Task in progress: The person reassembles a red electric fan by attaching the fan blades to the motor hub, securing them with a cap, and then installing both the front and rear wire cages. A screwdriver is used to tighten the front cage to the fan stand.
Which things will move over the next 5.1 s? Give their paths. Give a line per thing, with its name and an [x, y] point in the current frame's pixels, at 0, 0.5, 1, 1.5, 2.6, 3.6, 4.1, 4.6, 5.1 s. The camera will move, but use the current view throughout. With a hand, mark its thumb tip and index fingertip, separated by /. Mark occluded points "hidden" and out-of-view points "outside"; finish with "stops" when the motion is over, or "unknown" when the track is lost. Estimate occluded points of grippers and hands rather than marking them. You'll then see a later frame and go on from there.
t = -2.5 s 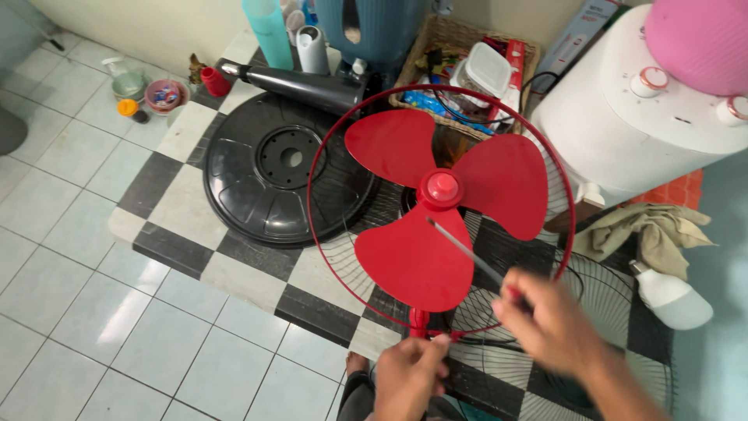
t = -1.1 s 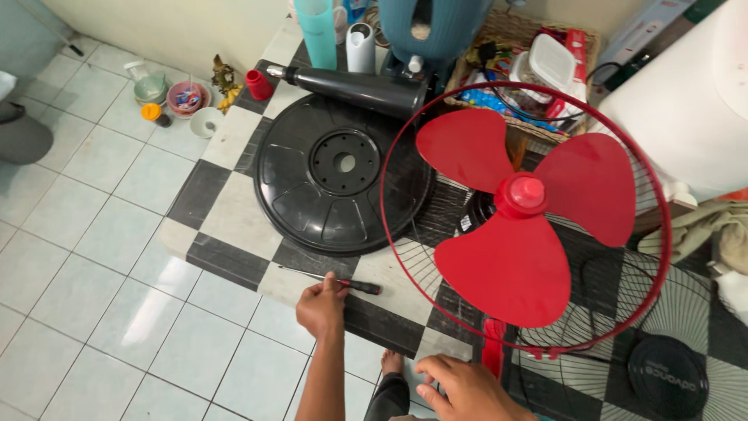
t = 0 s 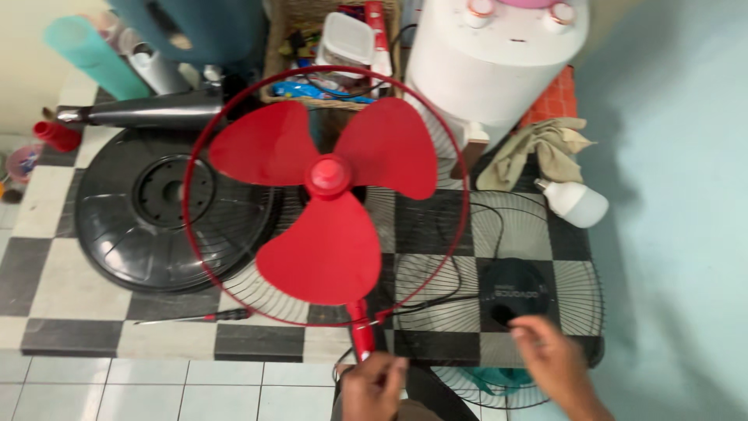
black wire front cage with logo disc: [512, 295] [512, 295] [519, 298] [572, 317] [500, 334] [360, 193] [359, 182] [351, 180] [347, 171]
red-bladed fan with red rim: [328, 185] [322, 179] [318, 180] [323, 182] [352, 190] stops
left hand: [400, 363]/[395, 368] [431, 267]/[394, 255] [430, 246]/[401, 237] [441, 248]/[440, 263] [266, 341]/[290, 365] [211, 285]/[227, 268] [244, 276]/[228, 275] [245, 270]/[221, 276] [246, 258]/[219, 267]
right hand: [517, 334]/[520, 330] [587, 350]/[565, 362] [610, 362]/[598, 382] [707, 338]/[705, 368] [441, 93]/[478, 122] [488, 183]/[497, 181] [474, 169]/[486, 166] [463, 167]/[479, 163] [454, 162]/[466, 162]

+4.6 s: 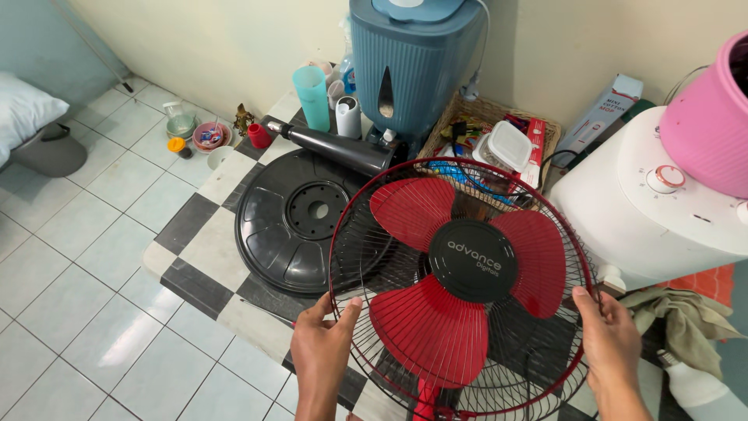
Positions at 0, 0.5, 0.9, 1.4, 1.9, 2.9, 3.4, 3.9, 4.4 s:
black wire front cage with logo disc: [473, 261] [470, 251] [468, 252] [465, 252] [469, 249] [475, 242] [471, 237] [464, 238] [464, 240]
left hand: [358, 299]/[330, 293] [360, 288]/[330, 285] [357, 291]/[331, 284] [354, 290]/[328, 283] [332, 291]/[338, 281] [362, 336]/[366, 345] [373, 349]/[382, 352] [383, 355]/[385, 345] [392, 348]/[386, 344]
right hand: [579, 291]/[594, 293] [570, 283]/[579, 286] [572, 284]/[584, 282] [576, 279]/[580, 285] [582, 275]/[586, 276] [415, 395]/[414, 366] [427, 393]/[408, 358] [420, 377]/[410, 358] [412, 380]/[412, 364]

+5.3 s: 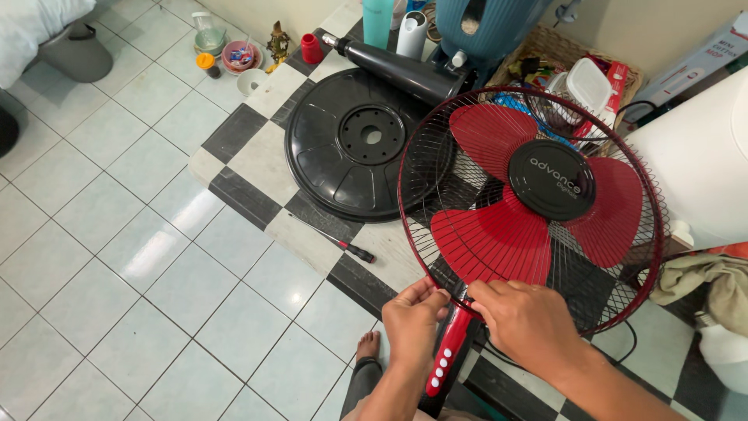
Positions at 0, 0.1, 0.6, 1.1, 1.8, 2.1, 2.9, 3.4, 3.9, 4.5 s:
black wire front cage with logo disc: [552, 179] [551, 179] [549, 176] [548, 176] [551, 177] [551, 181] [539, 175] [514, 202] [524, 183] [504, 185]
red-bladed fan with red rim: [532, 206] [532, 206] [530, 203] [532, 200] [532, 203] [534, 209] [526, 194] [506, 214] [523, 193] [499, 198]
left hand: [443, 291]/[441, 278] [444, 291]/[440, 278] [444, 287]/[437, 277] [440, 286]/[432, 278] [392, 211]/[396, 206] [396, 206]/[400, 205] [414, 132]/[407, 126] [474, 86]/[463, 93] [611, 184]/[608, 160] [598, 332]/[616, 292]
right hand: [473, 307]/[482, 301] [473, 306]/[482, 300] [471, 304]/[478, 298] [474, 315]/[469, 298] [441, 229]/[443, 196] [419, 224]/[425, 185] [616, 175]/[625, 160] [589, 126]/[575, 127] [666, 254]/[656, 246] [630, 267]/[611, 267]

